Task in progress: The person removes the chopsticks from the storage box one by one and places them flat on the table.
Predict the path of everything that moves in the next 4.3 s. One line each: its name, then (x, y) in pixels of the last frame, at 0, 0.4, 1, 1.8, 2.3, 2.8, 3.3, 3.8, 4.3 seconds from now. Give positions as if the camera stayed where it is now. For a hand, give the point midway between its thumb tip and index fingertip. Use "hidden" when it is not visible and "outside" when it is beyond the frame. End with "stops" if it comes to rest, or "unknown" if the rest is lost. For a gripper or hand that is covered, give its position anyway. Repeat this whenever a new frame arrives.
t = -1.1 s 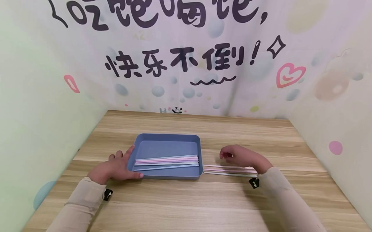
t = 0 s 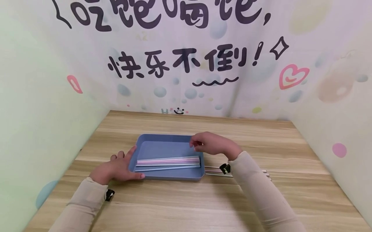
light blue chopstick: (168, 158) (168, 158) (168, 158) (168, 158) (168, 158) (168, 157) (168, 156) (168, 152) (175, 148)
right hand: (193, 149) (183, 148) (174, 149) (168, 155) (169, 157) (169, 157) (169, 156) (170, 152) (176, 148)

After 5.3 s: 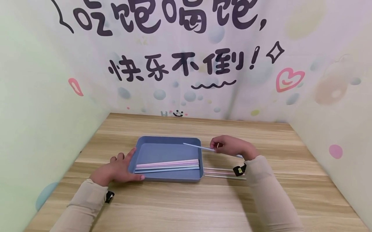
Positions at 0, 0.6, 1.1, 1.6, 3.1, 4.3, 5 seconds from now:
light blue chopstick: (213, 150) (226, 152) (232, 158) (233, 164) stops
right hand: (213, 151) (225, 153) (233, 160) (233, 165) (224, 158) (182, 149) (171, 156)

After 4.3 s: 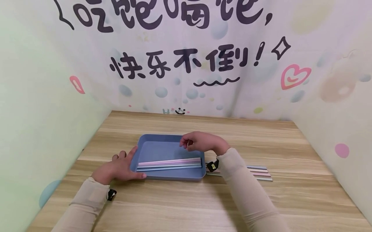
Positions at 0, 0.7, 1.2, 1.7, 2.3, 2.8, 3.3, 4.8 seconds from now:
pale pinkish-white chopstick: (169, 160) (169, 160) (170, 161) (170, 160) (170, 160) (170, 159) (170, 159) (180, 149)
right hand: (184, 148) (173, 155) (173, 160) (174, 160) (174, 160) (173, 159) (173, 160) (185, 149)

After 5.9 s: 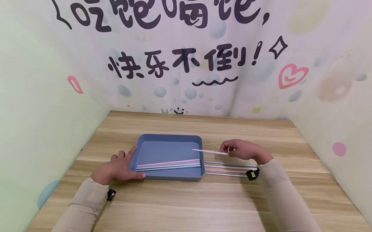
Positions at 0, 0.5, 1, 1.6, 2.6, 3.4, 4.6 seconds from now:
pale pinkish-white chopstick: (224, 153) (237, 158) (235, 160) stops
right hand: (226, 153) (239, 158) (236, 161) (236, 161) (213, 149) (183, 149) (171, 159)

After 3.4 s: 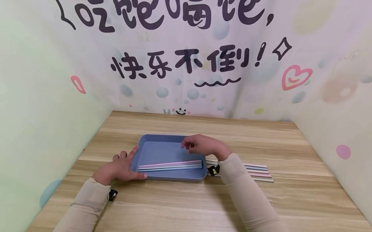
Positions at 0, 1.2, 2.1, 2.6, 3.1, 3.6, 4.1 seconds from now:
right hand: (185, 150) (173, 160) stops

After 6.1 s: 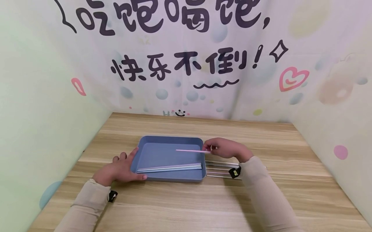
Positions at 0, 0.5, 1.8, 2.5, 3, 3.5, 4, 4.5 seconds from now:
pink chopstick: (207, 152) (228, 155) (235, 160) stops
right hand: (208, 152) (227, 155) (235, 160) (223, 153) (202, 149) (184, 149) (174, 156) (169, 162)

